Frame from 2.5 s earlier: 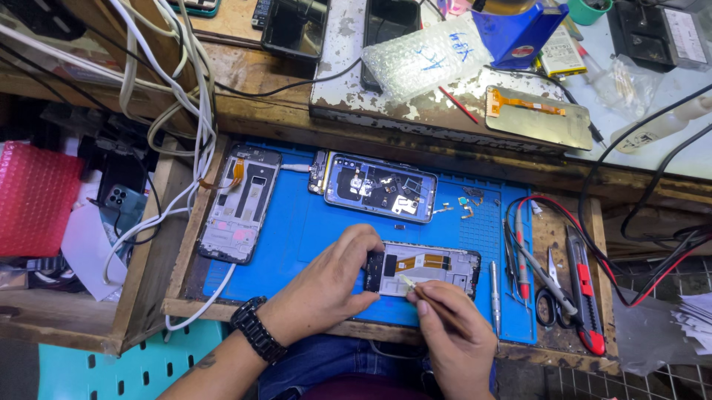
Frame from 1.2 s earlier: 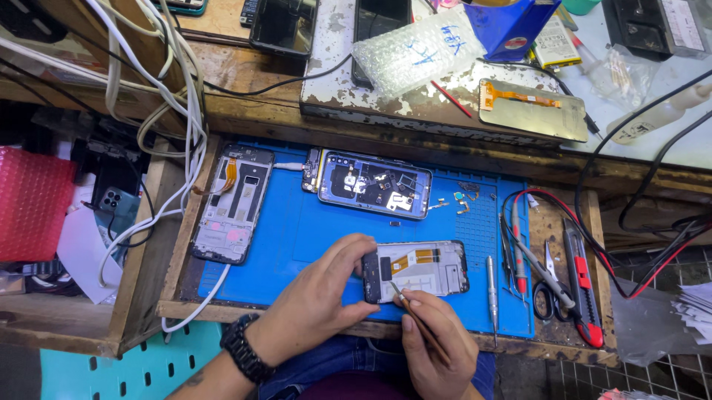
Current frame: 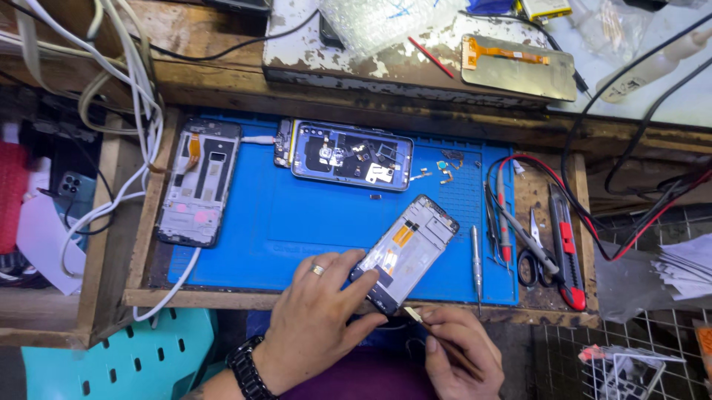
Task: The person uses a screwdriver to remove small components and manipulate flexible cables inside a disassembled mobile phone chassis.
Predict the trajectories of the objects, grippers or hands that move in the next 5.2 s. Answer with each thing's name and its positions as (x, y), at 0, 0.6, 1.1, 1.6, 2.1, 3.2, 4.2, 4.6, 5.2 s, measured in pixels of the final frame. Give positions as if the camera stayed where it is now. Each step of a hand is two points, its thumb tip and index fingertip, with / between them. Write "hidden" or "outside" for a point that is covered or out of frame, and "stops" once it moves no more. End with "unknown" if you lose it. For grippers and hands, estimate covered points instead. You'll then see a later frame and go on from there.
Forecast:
thin brown-handled pry tool: (445, 341) (441, 343) (441, 338) (430, 330) (422, 323) (408, 321) (407, 321) (426, 328) (421, 316)
left hand: (378, 321)/(374, 273) (384, 320)/(369, 260) (388, 320)/(367, 261) (388, 319)/(364, 264) (389, 319)/(363, 268) (389, 318)/(364, 279) (390, 319)/(367, 277) (390, 319)/(365, 278) (388, 319)/(364, 265)
right hand: (431, 335)/(436, 328) (426, 336)/(426, 330) (428, 333)/(428, 323) (418, 335)/(415, 322) (416, 332)/(415, 320) (412, 335)/(415, 328) (404, 333)/(413, 339) (421, 335)/(427, 330) (417, 328)/(419, 317)

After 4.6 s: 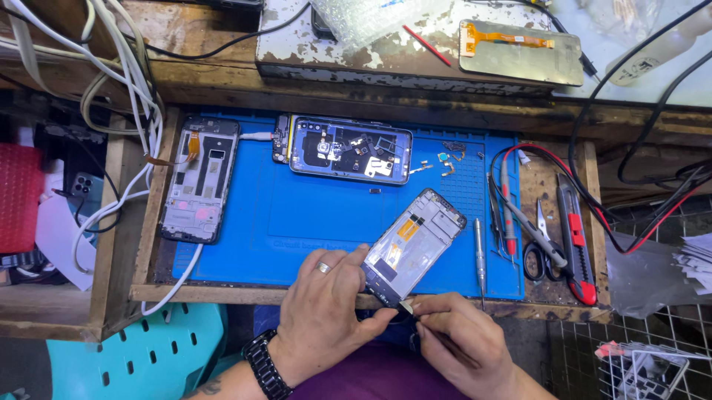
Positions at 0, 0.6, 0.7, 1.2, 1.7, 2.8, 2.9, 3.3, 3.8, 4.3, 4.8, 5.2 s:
thin brown-handled pry tool: (425, 322) (420, 310) (420, 309) (414, 319) (407, 316) (407, 313) (406, 313) (406, 312) (405, 310) (405, 312) (427, 273) (426, 270)
left hand: (388, 313)/(361, 272) (386, 313)/(361, 259) (387, 314)/(361, 265) (387, 315)/(361, 263) (387, 313)/(365, 257) (391, 308)/(383, 268) (391, 308)/(383, 269) (389, 308)/(391, 277) (390, 304)/(393, 278) (390, 307)/(390, 278) (388, 306)/(376, 268) (386, 307)/(394, 276)
right hand: (420, 330)/(426, 325) (416, 322)/(418, 311) (411, 320)/(408, 308) (413, 326)/(418, 321) (406, 325)/(412, 330) (405, 324)/(412, 328) (405, 323)/(412, 327) (404, 323)/(410, 326) (403, 322)/(410, 327) (406, 326)/(414, 328) (408, 297)/(406, 279) (407, 294)/(406, 278)

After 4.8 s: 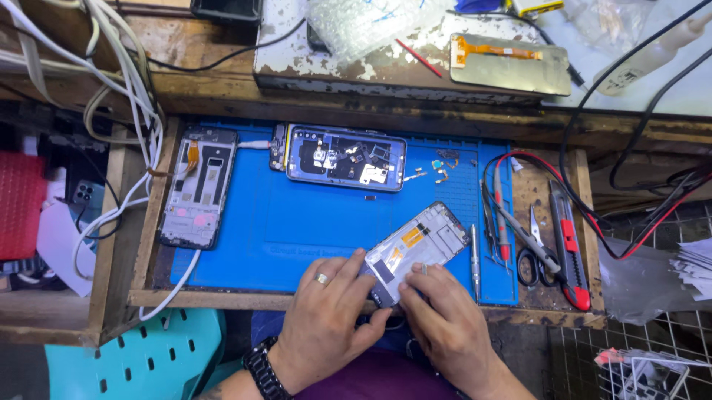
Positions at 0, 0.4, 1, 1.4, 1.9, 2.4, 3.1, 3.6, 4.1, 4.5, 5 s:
silver phone chassis with orange flex cables: (414, 252) (413, 248) (412, 249) (414, 250) (413, 253) (412, 252) (410, 253) (407, 252) (396, 251) (385, 247) (354, 250)
thin brown-handled pry tool: (423, 278) (422, 275) (422, 275) (422, 276) (422, 276) (424, 275) (422, 276) (421, 275) (419, 283) (390, 271) (362, 259)
small black phone speaker cover: (379, 292) (373, 282) (362, 266) (367, 275) (351, 253) (337, 229) (323, 223) (318, 204) stops
left hand: (385, 312)/(372, 273) (383, 313)/(389, 281) (382, 311)/(387, 282) (383, 309)/(382, 277) (357, 256)/(358, 250) (332, 220)/(333, 221) (329, 205)/(314, 208) (380, 310)/(360, 245) (351, 290)/(349, 228) (344, 274)/(346, 212) (340, 271)/(334, 199)
right hand: (405, 302)/(402, 285) (404, 300)/(402, 283) (401, 299)/(403, 285) (401, 300)/(402, 285) (399, 301)/(402, 286) (401, 300)/(404, 285) (400, 299)/(402, 286) (400, 300)/(399, 284) (409, 298)/(404, 281) (375, 272)/(360, 257) (356, 267)/(357, 258)

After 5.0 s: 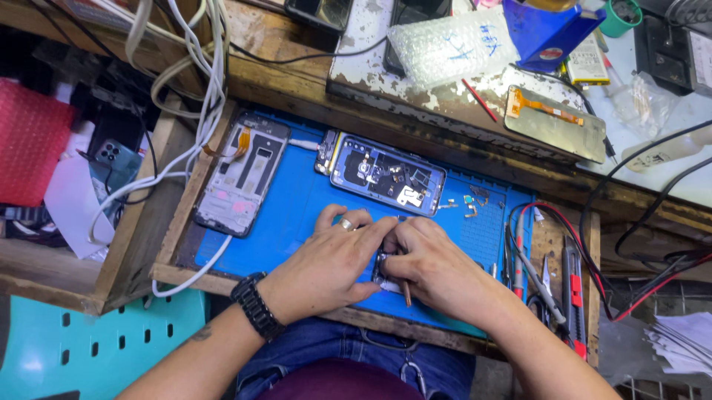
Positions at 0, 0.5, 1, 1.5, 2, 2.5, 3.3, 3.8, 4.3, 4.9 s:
silver phone chassis with orange flex cables: (400, 273) (399, 281) (402, 286) (427, 286) (429, 286) (426, 275) (434, 274) stops
thin brown-handled pry tool: (405, 283) (404, 286) (403, 290) (405, 286) (408, 289) (466, 277) (459, 322) (440, 309) (435, 314) (429, 307)
left hand: (380, 291)/(392, 221) (376, 293)/(387, 211) (375, 294)/(381, 208) (374, 293)/(378, 208) (379, 295)/(379, 210) (375, 296)/(392, 229) (376, 294)/(384, 278) (380, 291)/(388, 278) (371, 290)/(396, 275) (376, 291)/(396, 243)
right hand: (396, 289)/(401, 281) (398, 290)/(399, 283) (392, 289)/(390, 283) (398, 288)/(390, 283) (399, 290)/(394, 283) (445, 276)/(440, 267) (440, 322)/(447, 303) (425, 312)/(421, 298) (423, 318)/(417, 305) (438, 330)/(424, 301)

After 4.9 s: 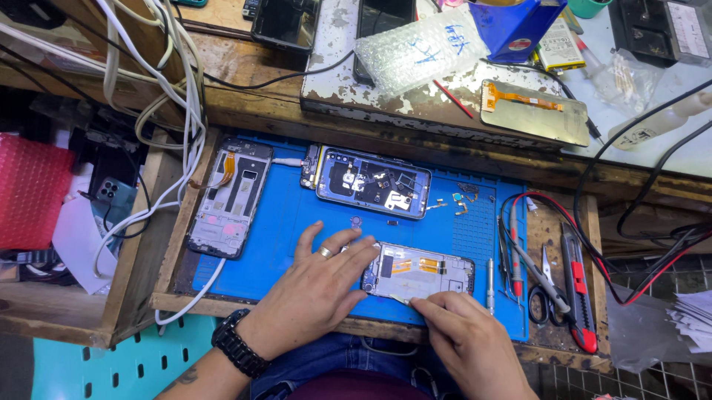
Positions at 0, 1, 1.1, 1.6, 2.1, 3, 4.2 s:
thin brown-handled pry tool: (421, 308) (416, 308) (423, 310) (378, 350) (363, 347) (360, 344) (475, 309)
left hand: (363, 297)/(376, 248) (368, 305)/(368, 257) (371, 308)/(369, 257) (371, 312)/(369, 257) stops
right hand: (432, 331)/(415, 302) (413, 324)/(406, 297) (421, 327)/(412, 302) (391, 372)/(374, 337) (365, 359)/(358, 335) (364, 357)/(355, 331) (466, 316)/(468, 295)

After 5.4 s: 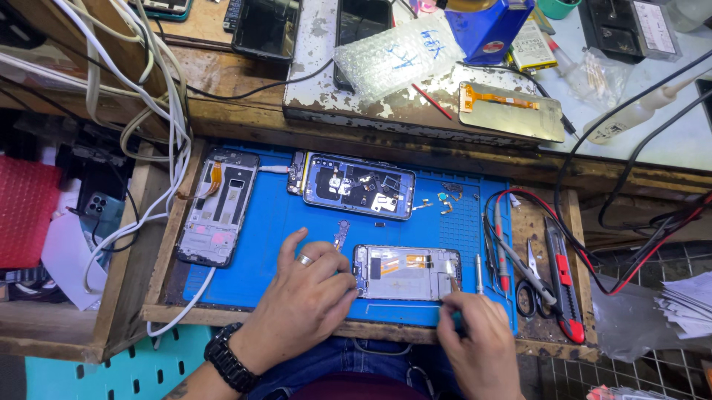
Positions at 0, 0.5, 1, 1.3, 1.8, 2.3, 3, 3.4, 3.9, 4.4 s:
silver phone chassis with orange flex cables: (407, 273) (408, 275) (408, 274) (407, 276) (407, 280) (409, 292) (420, 299) (429, 305) stops
thin brown-handled pry tool: (456, 294) (451, 217) (447, 214) (472, 236) (411, 336) (426, 320) (452, 341) (436, 389) (454, 395) outside
thin white antenna wire: (403, 307) (402, 227) stops
left hand: (355, 299)/(352, 289) (354, 288)/(351, 280) (354, 286)/(350, 277) (363, 313)/(363, 264) (363, 314)/(356, 259) (375, 352)/(367, 295) (373, 342)/(382, 324) (391, 356)/(392, 321) (392, 355)/(391, 313) (393, 355)/(390, 314)
right hand: (442, 311)/(449, 299) (439, 234)/(441, 222) (434, 232)/(437, 220) (462, 246)/(458, 232) (399, 337)/(404, 323) (416, 331)/(413, 310) (439, 341)/(443, 323) (425, 389)/(434, 372) (437, 388)/(436, 372) (426, 386)/(436, 373)

